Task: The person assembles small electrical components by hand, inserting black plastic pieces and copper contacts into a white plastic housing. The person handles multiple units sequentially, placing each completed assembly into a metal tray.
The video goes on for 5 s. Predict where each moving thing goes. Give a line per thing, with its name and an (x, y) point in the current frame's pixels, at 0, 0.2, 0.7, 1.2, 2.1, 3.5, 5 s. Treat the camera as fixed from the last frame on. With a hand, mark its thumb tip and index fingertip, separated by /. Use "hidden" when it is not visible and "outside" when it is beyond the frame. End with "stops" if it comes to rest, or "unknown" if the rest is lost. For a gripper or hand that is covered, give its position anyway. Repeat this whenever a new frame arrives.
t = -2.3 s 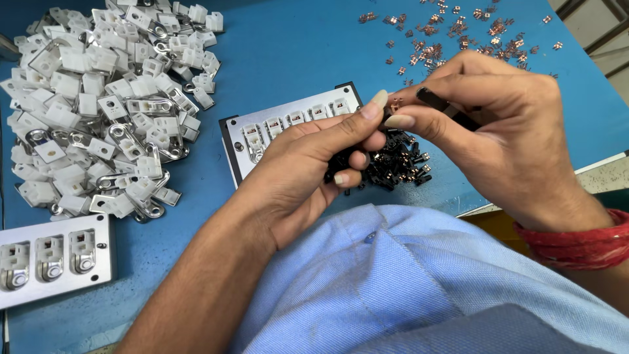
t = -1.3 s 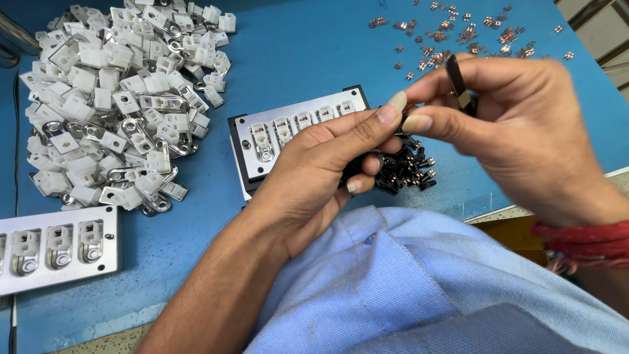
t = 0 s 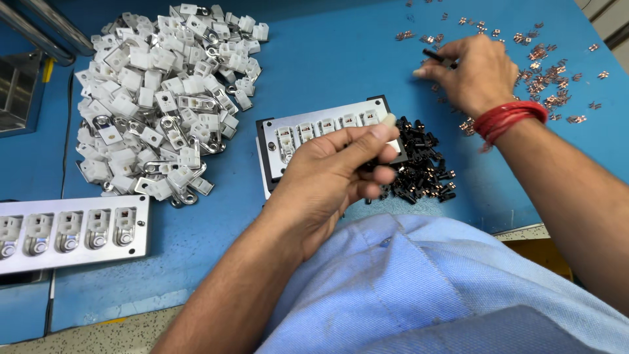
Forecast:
black metal tweezers: (439, 58) (453, 70) (491, 104) (477, 102) (448, 126) (463, 112) (421, 88)
handful of black plastic pieces: (368, 165) (354, 169) (372, 148) (367, 160) hidden (356, 168) (335, 172)
left hand: (376, 129)/(396, 143) (358, 137)/(383, 152) (380, 105)/(395, 113) (380, 109)/(405, 120) (408, 148)/(391, 182) (384, 121)/(391, 121) (340, 102)/(357, 125)
right hand: (416, 72)/(434, 58) (426, 81)/(436, 81) (433, 118)/(436, 104) (422, 111)/(427, 84) (435, 154)/(424, 140) (410, 129)/(426, 101) (379, 114)/(380, 85)

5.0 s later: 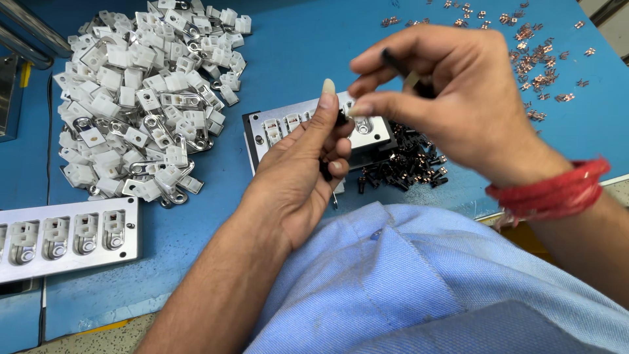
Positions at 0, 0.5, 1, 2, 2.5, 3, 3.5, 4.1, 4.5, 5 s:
black metal tweezers: (411, 77) (402, 129) (416, 98) (428, 126) (437, 135) (425, 85) (409, 69) (473, 82) (457, 81) (481, 72)
left hand: (327, 95)/(347, 118) (378, 145)/(372, 151) (350, 156)/(358, 141) (376, 147)/(383, 159) (386, 151)/(388, 164) (373, 122)/(381, 151) (335, 139)/(344, 137) (373, 104)/(386, 100) (365, 104)/(384, 121) (366, 112)/(395, 120)
right hand: (368, 106)/(368, 75) (378, 177)/(354, 146) (392, 117)/(401, 102) (390, 152)/(389, 131) (395, 163)/(402, 143) (394, 109)/(400, 97) (401, 76)/(402, 83) (447, 98)/(458, 84) (433, 99)/(445, 88) (457, 89)/(464, 79)

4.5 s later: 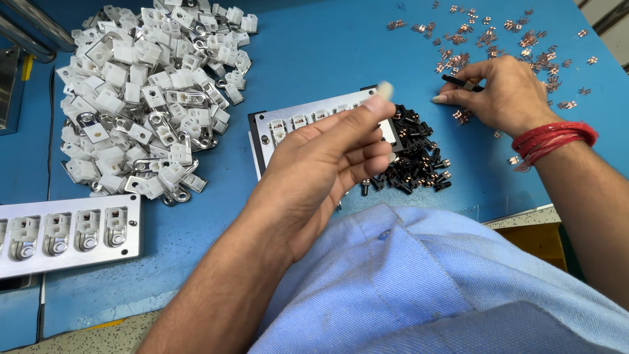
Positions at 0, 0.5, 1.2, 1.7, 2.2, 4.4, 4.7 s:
black metal tweezers: (462, 84) (486, 75) (454, 111) (410, 130) (409, 143) (500, 101) (506, 100)
small black plastic piece: hidden (387, 129) (381, 111) (382, 113) (391, 123) hidden hidden
left hand: (376, 103)/(392, 121) (376, 112)/(403, 120) (366, 100)/(384, 107) (368, 106)/(378, 106) (377, 113)/(390, 123) unknown
right hand: (438, 101)/(449, 90) (462, 91)/(468, 82) (447, 69)/(438, 96) (404, 86)/(384, 119) (402, 109)/(384, 138) (466, 111)/(474, 113) (467, 107)/(473, 108)

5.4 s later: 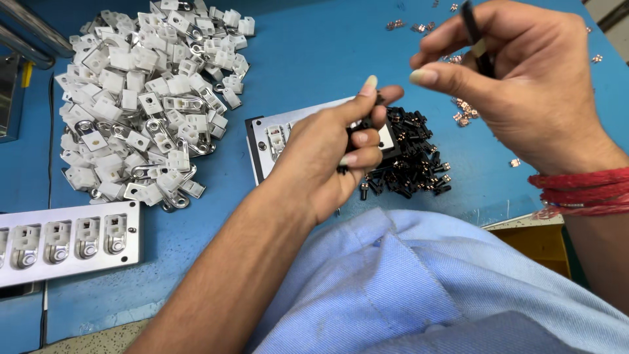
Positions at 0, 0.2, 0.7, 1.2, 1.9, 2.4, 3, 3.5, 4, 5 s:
black metal tweezers: (478, 44) (454, 64) (472, 119) (433, 85) (468, 53) (463, 74) (464, 99) (444, 131) (457, 76) (410, 77)
handful of black plastic pieces: (356, 138) (349, 161) (349, 167) (349, 172) (358, 172) (356, 167) (362, 189) (355, 184) (349, 179) (334, 178)
left hand: (374, 77)/(396, 94) (380, 93)/(391, 111) (413, 142)/(396, 177) (370, 148)/(392, 134) (393, 110)/(399, 141) (377, 104)/(395, 123) (399, 127)/(396, 168) (424, 148)/(402, 185) (379, 122)/(391, 140) (346, 125)/(359, 126)
right hand: (420, 72)/(431, 50) (406, 90)/(412, 60) (430, 160)/(422, 127) (411, 102)/(412, 89) (441, 75)/(454, 63) (420, 92)/(432, 75) (427, 136)/(420, 102) (428, 177)/(401, 153) (427, 100)/(426, 85) (396, 91)/(393, 80)

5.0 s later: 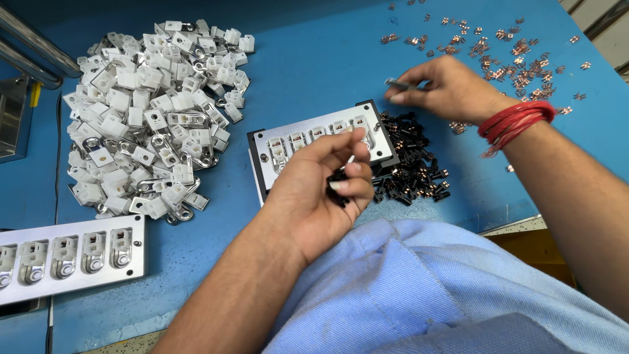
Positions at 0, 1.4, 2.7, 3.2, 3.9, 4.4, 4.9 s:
black metal tweezers: (408, 87) (434, 78) (434, 100) (408, 91) (415, 93) (445, 30) (464, 67)
handful of black plastic pieces: (338, 187) (352, 154) (350, 181) (357, 192) (352, 194) (358, 192) (347, 175)
left hand: (348, 134)/(361, 136) (365, 87)/(380, 113) (382, 135)/(392, 159) (388, 154)/(395, 176) (377, 158)/(384, 171) (368, 159)/(381, 163) (349, 139)/(366, 131)
right hand: (395, 100)/(392, 90) (379, 110)/(383, 82) (408, 124)/(402, 111) (397, 105)/(396, 97) (401, 105)/(410, 106) (412, 41)/(428, 37) (426, 81)/(438, 72)

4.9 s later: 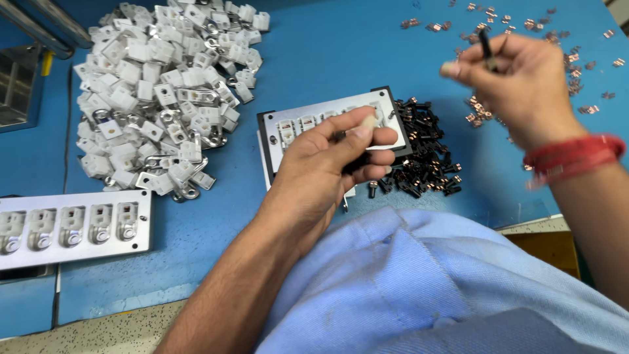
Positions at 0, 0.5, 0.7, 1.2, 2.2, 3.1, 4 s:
black metal tweezers: (488, 56) (476, 98) (467, 94) (434, 110) (423, 135) (447, 85) (475, 48)
handful of black plastic pieces: (358, 162) (391, 151) (377, 151) (373, 158) (358, 183) (365, 179) (370, 183)
left hand: (363, 125)/(380, 119) (382, 129)/(412, 130) (380, 122)/(397, 117) (377, 112)/(402, 113) (398, 144)/(390, 180) (392, 134)/(401, 155) (385, 154)/(403, 145)
right hand: (447, 69)/(460, 60) (437, 119)/(434, 104) (427, 122)/(424, 103) (397, 132)/(392, 115) (395, 173)/(378, 140) (429, 96)/(433, 89) (448, 67)/(463, 58)

